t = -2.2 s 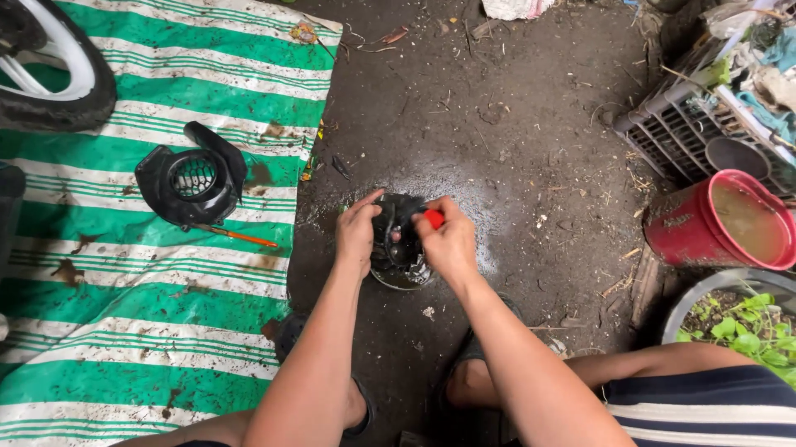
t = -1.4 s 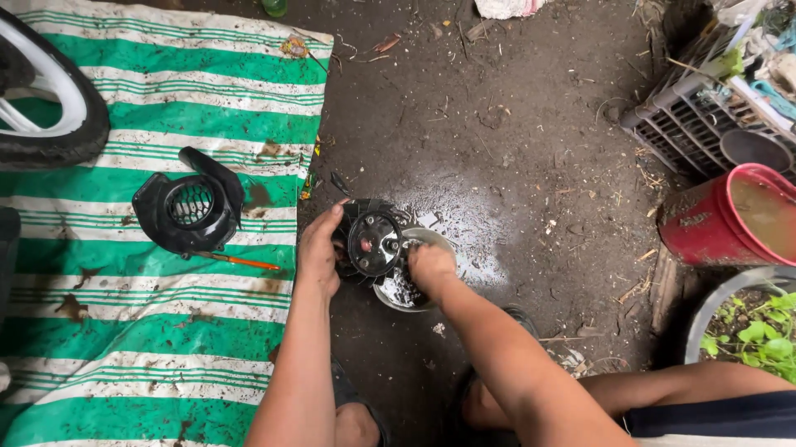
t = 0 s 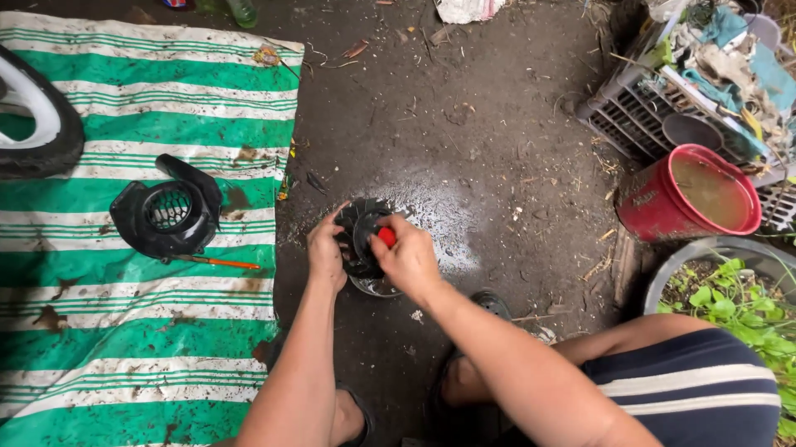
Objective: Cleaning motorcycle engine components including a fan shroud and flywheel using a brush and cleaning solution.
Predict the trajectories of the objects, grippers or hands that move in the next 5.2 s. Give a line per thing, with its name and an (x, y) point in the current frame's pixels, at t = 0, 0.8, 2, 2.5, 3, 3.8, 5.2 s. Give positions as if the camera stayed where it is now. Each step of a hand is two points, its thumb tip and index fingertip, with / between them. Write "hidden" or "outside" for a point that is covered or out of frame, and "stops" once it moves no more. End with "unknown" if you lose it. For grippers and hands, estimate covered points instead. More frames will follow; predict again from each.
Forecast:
black finned flywheel fan: (362, 236) (359, 241) (365, 220) stops
red-handled brush: (383, 236) (376, 250) (395, 220) (387, 222) (398, 218) (414, 217) (376, 244)
left hand: (344, 225)/(350, 205) (338, 226)/(349, 205) (357, 210)/(343, 191) (357, 211)/(350, 202) (354, 210)/(345, 201) (380, 242)/(348, 203) (352, 210)/(346, 201)
right hand: (371, 244)/(378, 236) (372, 253)/(365, 242) (386, 217)/(393, 212) (376, 228)/(381, 213) (387, 217)/(393, 203) (393, 210)/(394, 218) (368, 244)/(365, 237)

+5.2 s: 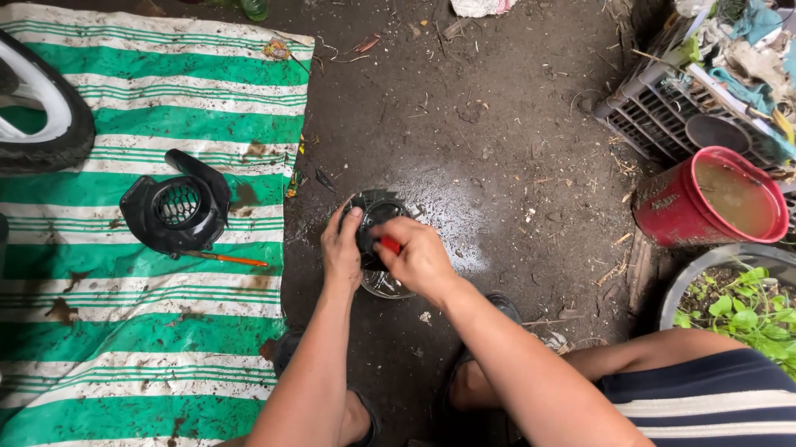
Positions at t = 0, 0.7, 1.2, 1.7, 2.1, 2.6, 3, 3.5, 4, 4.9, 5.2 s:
black finned flywheel fan: (378, 223) (368, 244) (377, 248) (381, 241) (389, 247) (393, 237) (386, 234) (391, 239) (382, 237) (396, 224) (393, 228)
red-handled brush: (387, 243) (407, 249) (419, 253) (387, 258) (414, 243) (426, 226) (389, 265) (413, 230) (397, 248) (434, 228) (440, 218)
left hand: (362, 208)/(356, 198) (334, 205)/(350, 209) (358, 216)/(356, 205) (378, 221)/(372, 209) (368, 221)/(370, 208) (380, 222)/(375, 203) (373, 213)/(372, 203) (379, 210)/(383, 199) (370, 214)/(379, 200) (405, 242)/(397, 194) (401, 252)/(399, 202)
right hand: (378, 244)/(375, 237) (408, 267)/(412, 265) (416, 267)/(410, 253) (388, 258)/(388, 251) (416, 230)/(418, 238) (411, 227)/(417, 224) (386, 262)/(385, 253) (395, 235)/(396, 224) (388, 248)/(385, 235) (431, 240)/(423, 225) (439, 236)/(422, 213)

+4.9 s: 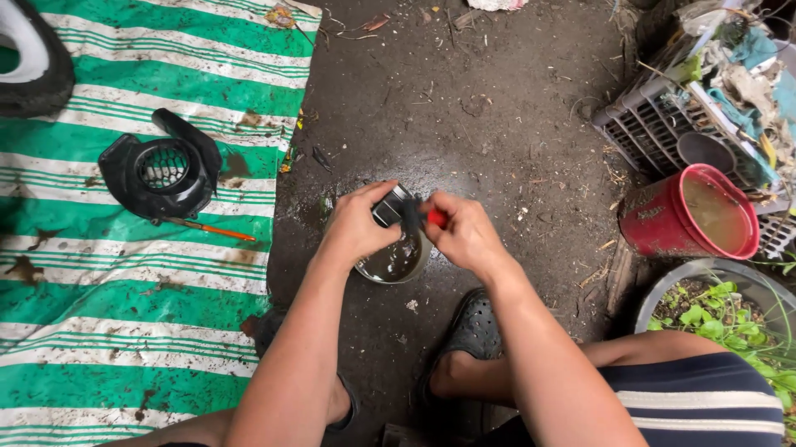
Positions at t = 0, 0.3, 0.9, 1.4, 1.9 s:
left hand: (399, 229)/(394, 180) (395, 238)/(396, 188) (392, 227)/(402, 185) (401, 242)/(409, 202) (404, 238)/(411, 200)
right hand: (425, 228)/(418, 213) (434, 225)/(420, 201) (424, 241)/(424, 232) (426, 223)/(427, 204) (415, 216)/(422, 202)

